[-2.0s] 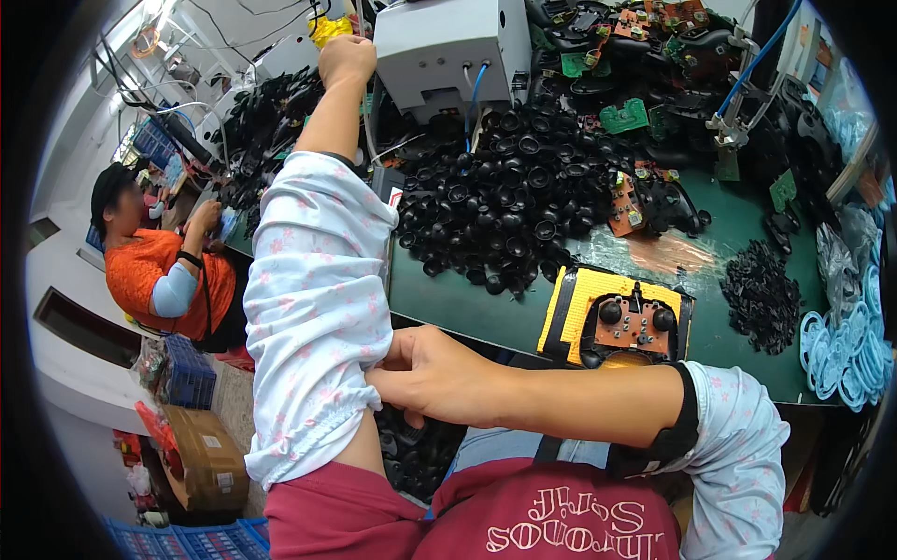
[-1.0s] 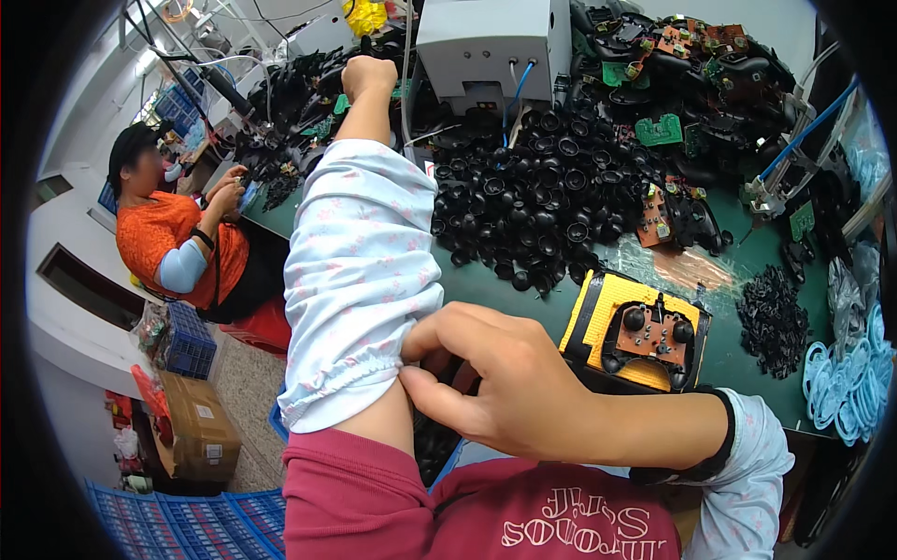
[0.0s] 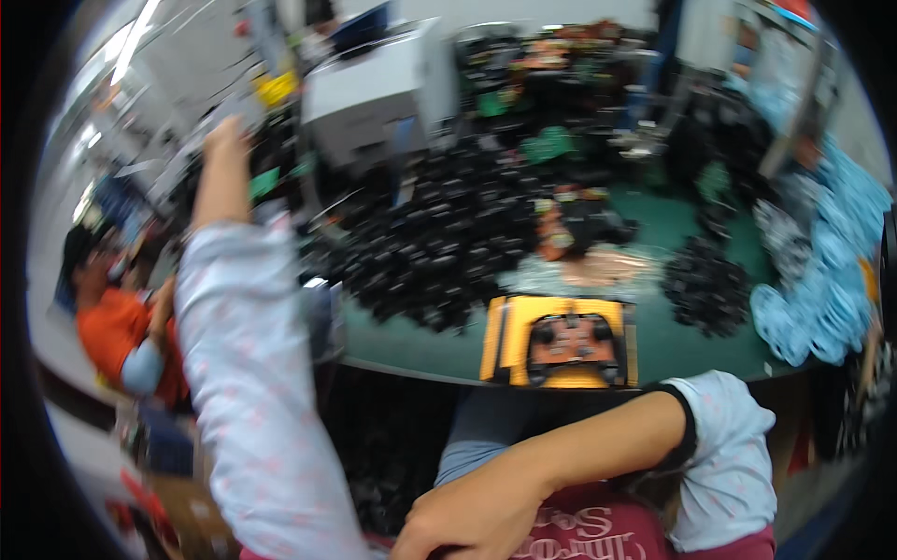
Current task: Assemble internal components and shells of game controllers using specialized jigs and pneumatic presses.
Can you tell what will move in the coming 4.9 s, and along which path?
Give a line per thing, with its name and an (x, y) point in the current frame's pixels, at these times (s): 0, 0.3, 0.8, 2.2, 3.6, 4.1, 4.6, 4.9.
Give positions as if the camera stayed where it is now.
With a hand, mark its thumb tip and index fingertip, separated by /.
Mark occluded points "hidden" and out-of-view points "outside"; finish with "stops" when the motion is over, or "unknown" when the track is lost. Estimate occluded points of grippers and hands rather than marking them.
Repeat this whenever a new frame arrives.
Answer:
black controller back shell with fitted circuit board and thumbsticks: (573, 346) (573, 346) (573, 346) (573, 346) (566, 365) (568, 365) (575, 383) (571, 379)
black controller front shell: hidden hidden (740, 183) (576, 327) (567, 350) (570, 352) (577, 374) (569, 371)
left hand: (240, 115)/(235, 120) (256, 166)/(259, 161) (385, 306)/(388, 297) (544, 362)/(531, 280) (551, 384)/(534, 314) (558, 386)/(551, 323) (565, 393)/(567, 353) (564, 389)/(567, 351)
right hand: outside (668, 345)/(645, 327) (750, 209)/(751, 196) (604, 366)/(607, 310) (585, 387)/(585, 326) (577, 385)/(585, 329) (575, 395)/(579, 352) (570, 379)/(577, 361)

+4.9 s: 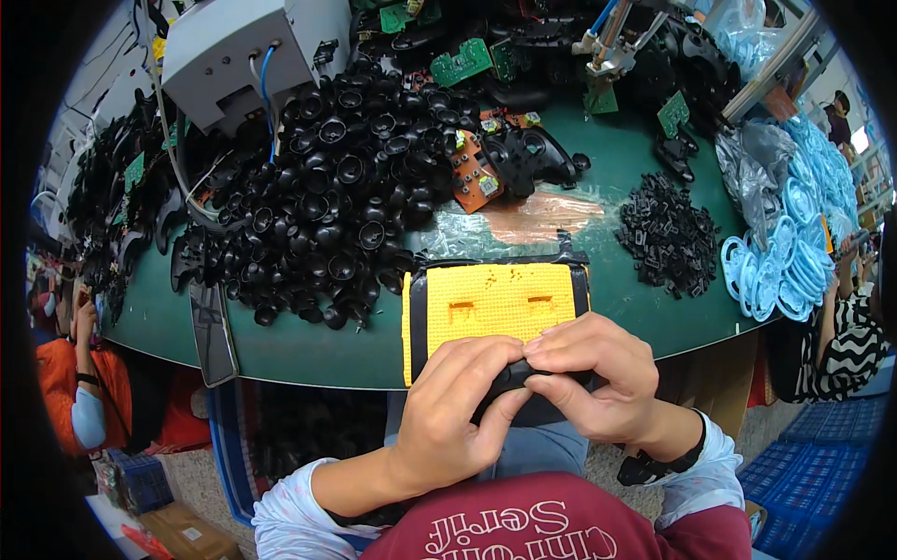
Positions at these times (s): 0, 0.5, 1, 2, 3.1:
black controller back shell with fitted circuit board and thumbsticks: (530, 388) (513, 347) (497, 358) (527, 303) (525, 322)
black controller front shell: (526, 374) (514, 369) (498, 377) (526, 314) (528, 340)
left hand: (519, 391)/(520, 349) (515, 383)/(489, 279) (477, 407)/(460, 359) (505, 338)/(502, 297) (515, 358)/(556, 322)
right hand: (529, 384)/(537, 365) (550, 375)/(533, 309) (529, 384)/(525, 327) (560, 325)/(562, 289) (694, 36)/(711, 2)

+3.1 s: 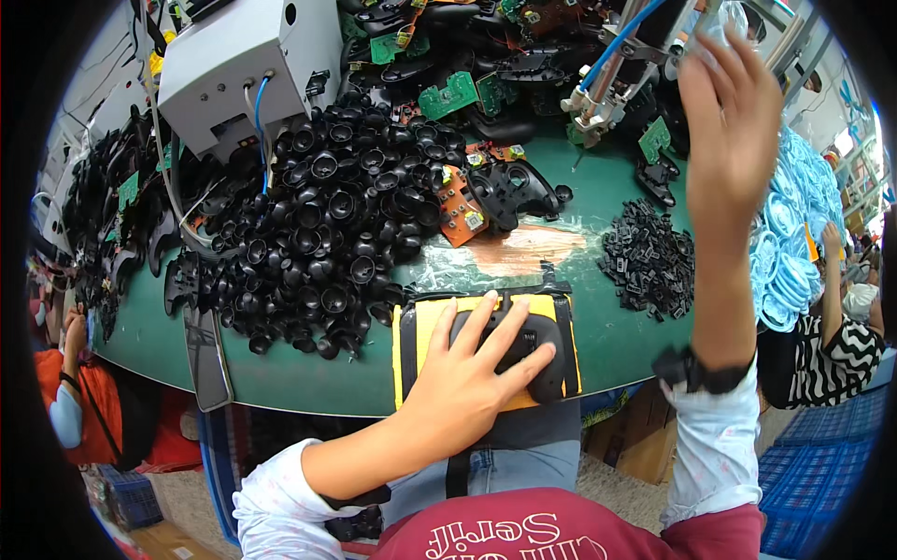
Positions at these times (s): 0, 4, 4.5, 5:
black controller back shell with fitted circuit board and thumbsticks: (516, 350) (494, 349) (492, 348) (505, 352)
black controller front shell: (519, 367) (489, 369) (484, 373) (508, 370)
hanging pneumatic screwdriver with blue hose: (617, 84) hidden (595, 410) (741, 97)
left hand: (506, 384)/(546, 349) (483, 413)/(480, 310) (479, 409)/(479, 314) (472, 376)/(482, 324)

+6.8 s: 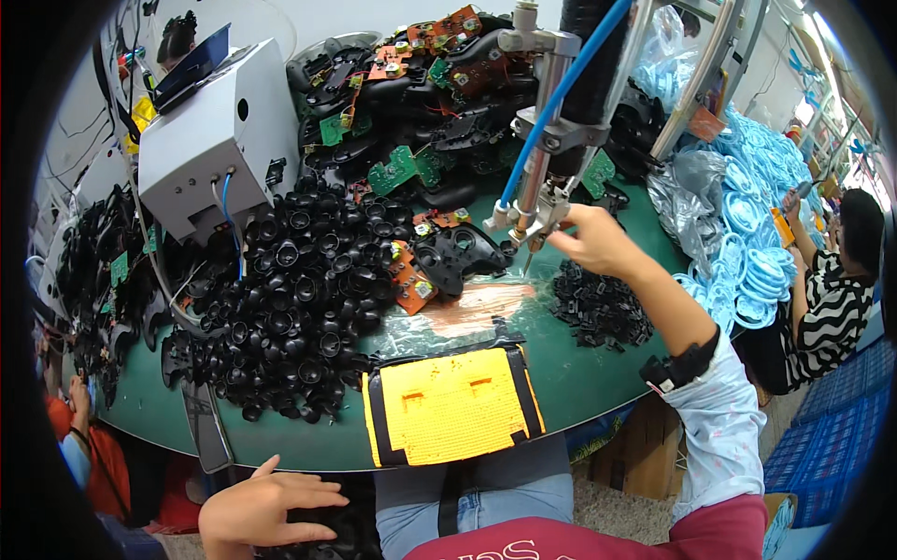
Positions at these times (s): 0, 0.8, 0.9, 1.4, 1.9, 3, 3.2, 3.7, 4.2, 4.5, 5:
black controller back shell: hidden hidden (557, 94) (698, 167) (562, 422) (477, 419) (510, 455) (477, 440) stops
orange circuit board: hidden hidden hidden (653, 174) (484, 387) (462, 441) (480, 452) (420, 410) (416, 403) (405, 417) (417, 418)
small black plastic switch cap: hidden hidden hidden hidden hidden hidden hidden (659, 273) (519, 356) stops
left hand: (335, 542)/(341, 504) (341, 487)/(349, 454) (337, 488)/(345, 458) (400, 486)/(416, 462) (450, 385)/(502, 393) (463, 459)/(472, 439) (469, 467)/(485, 447) (421, 433)/(427, 402) (408, 420)/(416, 394) (409, 432)/(408, 394) (420, 434)/(422, 403)
right hand: (549, 237)/(546, 228) (501, 125)/(493, 108) (533, 87)/(528, 70) (714, 149)/(711, 134) (578, 451)/(570, 450) (499, 434)/(501, 408) (506, 432)/(510, 411) (666, 271)/(662, 266) (546, 367)/(539, 357) (537, 366)/(533, 354) (547, 376)/(543, 363)

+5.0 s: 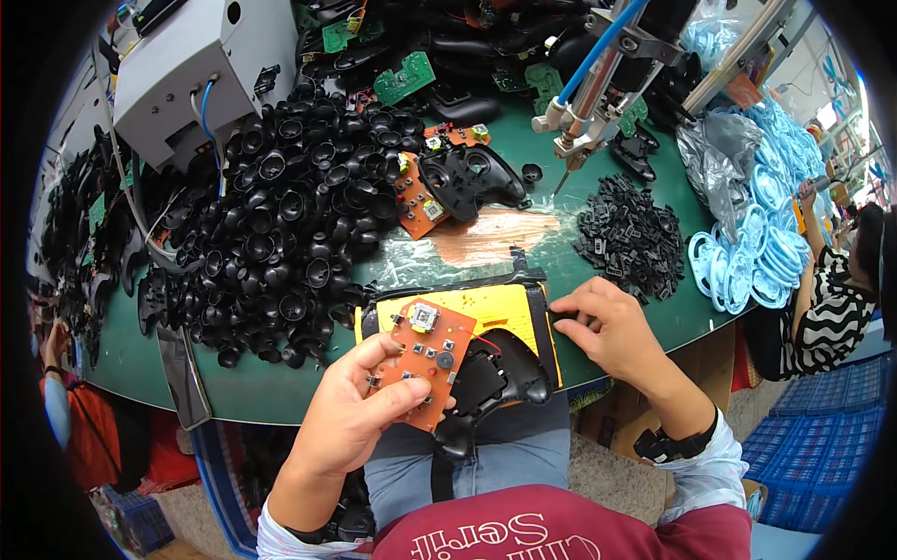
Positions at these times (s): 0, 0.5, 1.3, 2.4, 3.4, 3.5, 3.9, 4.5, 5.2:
orange circuit board: (423, 363) (425, 364) (449, 363) (468, 350) (478, 340) (481, 350) (490, 352) (500, 313) (509, 343)
small black plastic switch cap: (539, 299) (539, 301) (543, 311) (512, 362) (499, 372) (500, 382) (503, 388) (513, 343) (516, 374)
left hand: (427, 383)/(428, 343) (430, 385)/(431, 343) (453, 380)/(452, 340) (477, 370)/(472, 331) (482, 375)/(471, 330) (479, 377)/(474, 338) (484, 382)/(474, 349) (446, 432)/(433, 338) (476, 405)/(447, 388)
right hand: (566, 323)/(564, 307) (560, 312)/(554, 302) (552, 315)/(554, 308) (519, 366)/(524, 353) (516, 380)/(526, 350) (510, 391)/(521, 309) (507, 407)/(488, 306) (542, 299)/(537, 265) (550, 342)/(552, 306)

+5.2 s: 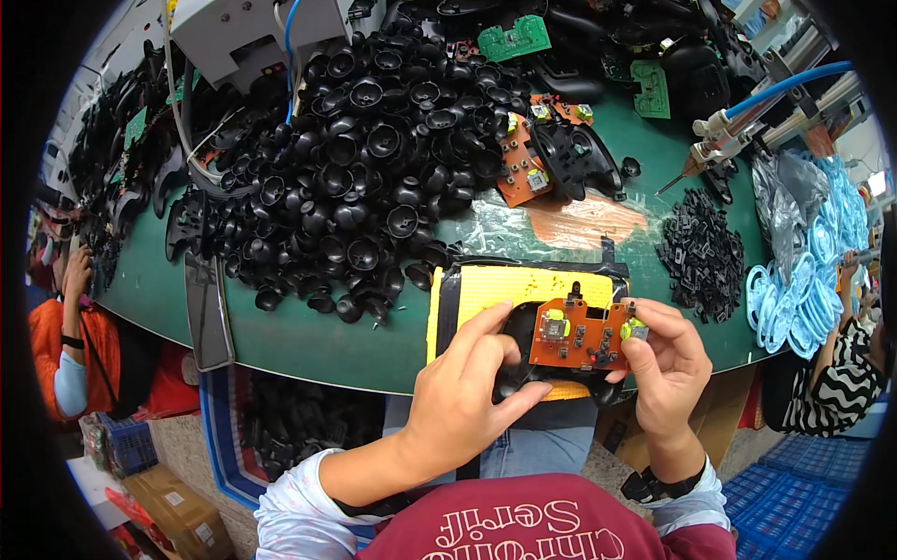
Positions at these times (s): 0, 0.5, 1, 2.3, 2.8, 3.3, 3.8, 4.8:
black controller back shell: (554, 361) (561, 353) (566, 352) (565, 353) (557, 351) (563, 349) stops
orange circuit board: (586, 336) (568, 341) (569, 341) (569, 342) (561, 338) (567, 338) stops
small black plastic switch cap: (586, 368) (580, 372) (575, 376) (574, 378) (569, 373) (571, 374) (562, 375) hidden
left hand: (534, 393)/(512, 371) (515, 386)/(515, 344) (521, 397)/(541, 371) (498, 391)/(528, 366) (488, 392)/(507, 359) (496, 373)/(516, 343) (520, 392)/(552, 365) (460, 248)/(472, 219)
right hand: (626, 342)/(635, 307) (601, 349)/(616, 319) (593, 348)/(610, 327) (600, 358)/(607, 332) (596, 345)/(601, 317) (597, 346)/(603, 320) (606, 373)/(618, 325) (653, 205)/(644, 193)

